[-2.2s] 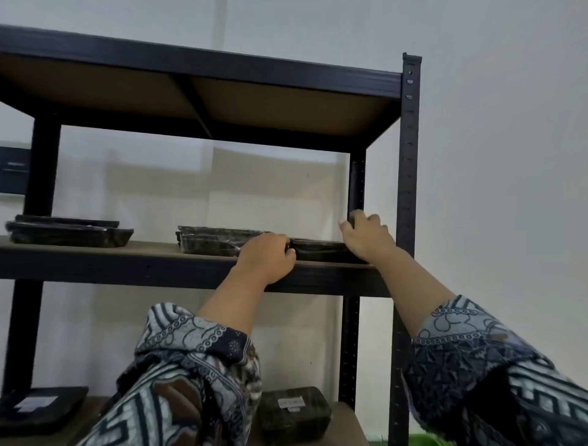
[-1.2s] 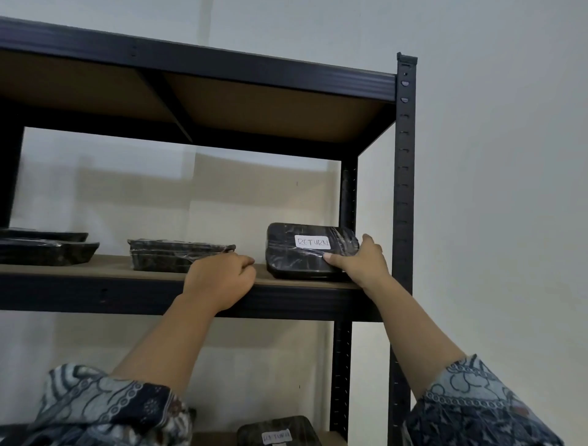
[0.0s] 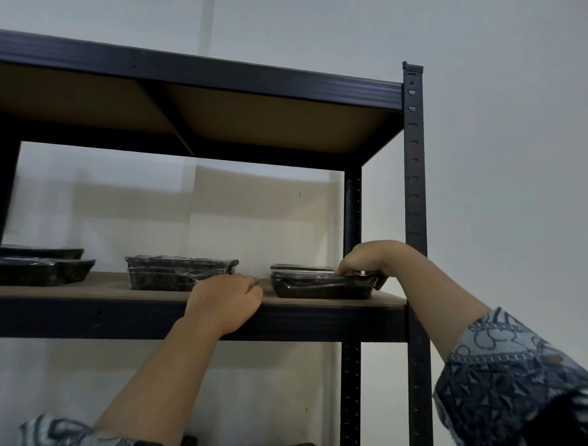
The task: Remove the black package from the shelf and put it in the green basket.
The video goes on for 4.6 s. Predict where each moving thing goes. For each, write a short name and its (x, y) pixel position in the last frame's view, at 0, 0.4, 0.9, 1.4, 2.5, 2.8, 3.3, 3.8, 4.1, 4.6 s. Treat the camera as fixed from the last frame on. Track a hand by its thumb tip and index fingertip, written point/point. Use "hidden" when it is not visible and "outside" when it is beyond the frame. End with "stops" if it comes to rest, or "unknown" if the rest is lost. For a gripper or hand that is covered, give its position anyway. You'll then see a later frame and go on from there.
flat black package with RETURN label: (308, 268) (308, 268) (304, 267) (303, 256) (298, 238) (296, 217) (311, 247) (362, 407) outside outside
left hand: (256, 280)/(264, 277) (256, 280)/(262, 283) (258, 280)/(264, 281) (259, 282)/(261, 284) (261, 283)/(262, 288) (258, 283)/(261, 287) (253, 342)/(252, 301) outside/(269, 429) outside outside
right hand: (336, 272)/(344, 277) (335, 246)/(345, 237) (322, 268)/(336, 268) (337, 271)/(340, 268) (336, 247)/(334, 242) (339, 232)/(333, 225) (370, 275)/(368, 254) outside/(437, 417) outside outside

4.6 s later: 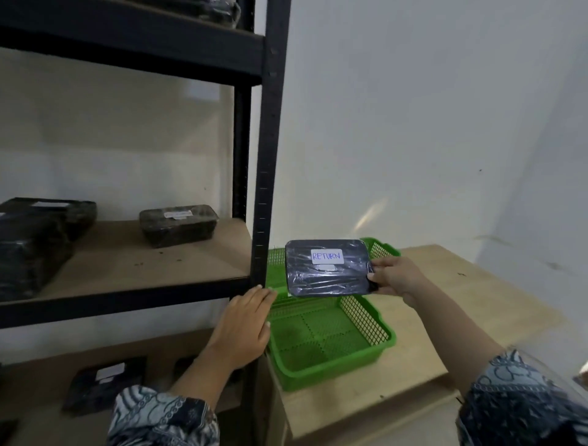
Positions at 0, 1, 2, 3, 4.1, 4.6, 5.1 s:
flat black package with RETURN label: (327, 268) (296, 328) (292, 323) stops
left hand: (268, 322)/(273, 295) (281, 359)/(274, 337) (291, 341)/(281, 313) (25, 247)/(18, 184) outside outside outside
right hand: (370, 278)/(368, 267) (319, 328)/(326, 317) (302, 328)/(308, 304) (71, 244)/(96, 191) outside outside outside

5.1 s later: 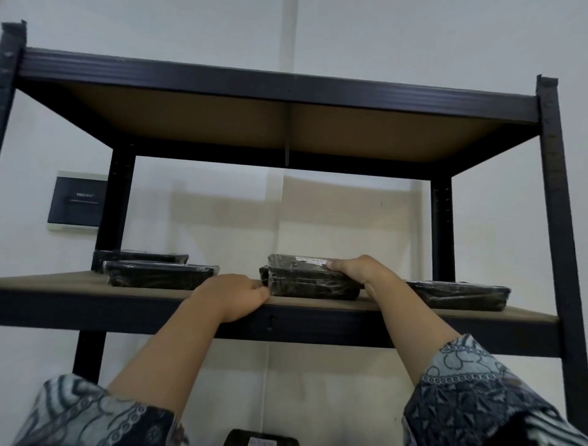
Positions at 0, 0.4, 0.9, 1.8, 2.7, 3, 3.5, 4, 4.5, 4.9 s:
thick black package with RETURN label: (313, 277) (317, 265) (318, 264) (361, 330) outside outside outside outside outside outside
left hand: (268, 285)/(264, 298) (268, 286)/(267, 295) (266, 284)/(256, 303) (264, 376)/(263, 322) outside outside outside outside outside outside
right hand: (327, 263)/(345, 271) (331, 267)/(360, 258) (332, 263)/(351, 245) (390, 327)/(421, 293) outside outside outside outside outside outside

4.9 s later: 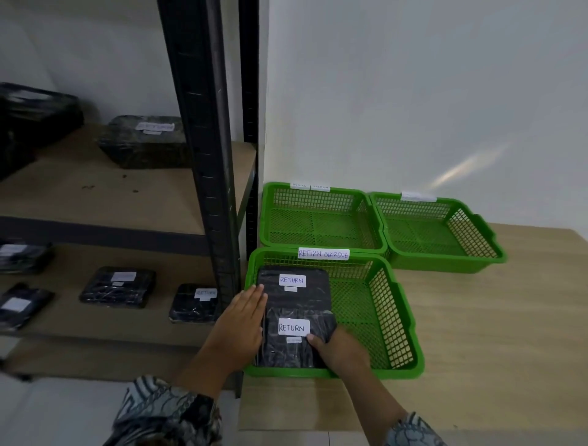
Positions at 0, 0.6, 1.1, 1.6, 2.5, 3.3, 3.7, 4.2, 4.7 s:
left hand: (258, 328)/(255, 304) (221, 360)/(217, 331) (52, 343)/(56, 286) outside unknown
right hand: (308, 331)/(332, 331) (264, 355)/(268, 325) (69, 336)/(100, 281) outside unknown

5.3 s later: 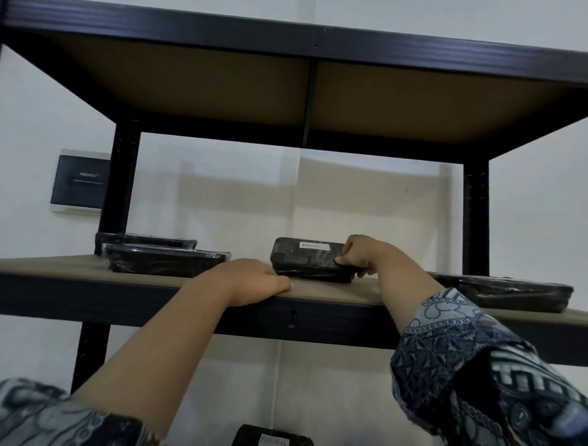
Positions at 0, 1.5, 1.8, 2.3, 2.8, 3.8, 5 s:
black wrapped package with RETURN label: (165, 260) (165, 260) (165, 259) (161, 238) (169, 239) (199, 262) (206, 263)
left hand: (289, 278)/(281, 288) (103, 250)/(120, 258) (107, 260)/(106, 277) (107, 261)/(98, 279) (105, 262)/(110, 275) (101, 255)/(116, 254) (65, 255)/(80, 264)
right hand: (337, 259)/(347, 257) (188, 228)/(219, 240) (189, 245)/(222, 262) (193, 248)/(233, 242) (199, 245)/(236, 230) (243, 253)/(265, 254) (148, 251)/(174, 242)

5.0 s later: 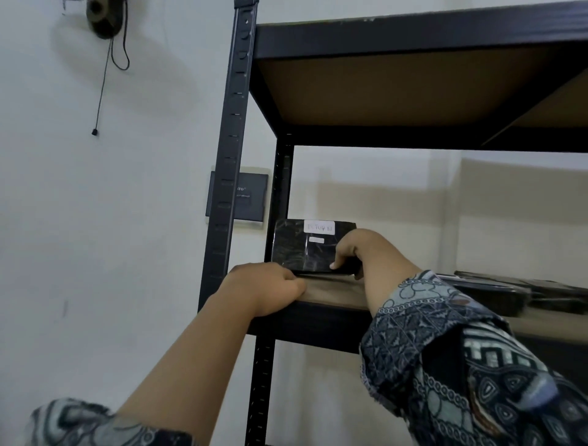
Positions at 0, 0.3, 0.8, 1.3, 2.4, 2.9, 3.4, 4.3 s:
black wrapped box with two white labels: (314, 246) (316, 246) (308, 240) (329, 219) outside hidden hidden hidden
left hand: (302, 277)/(301, 284) (302, 277)/(300, 284) (301, 276)/(298, 285) (302, 272)/(307, 275) outside outside unknown
right hand: (334, 268)/(346, 257) (332, 271)/(338, 262) (327, 260)/(334, 257) (356, 226)/(355, 225) outside unknown

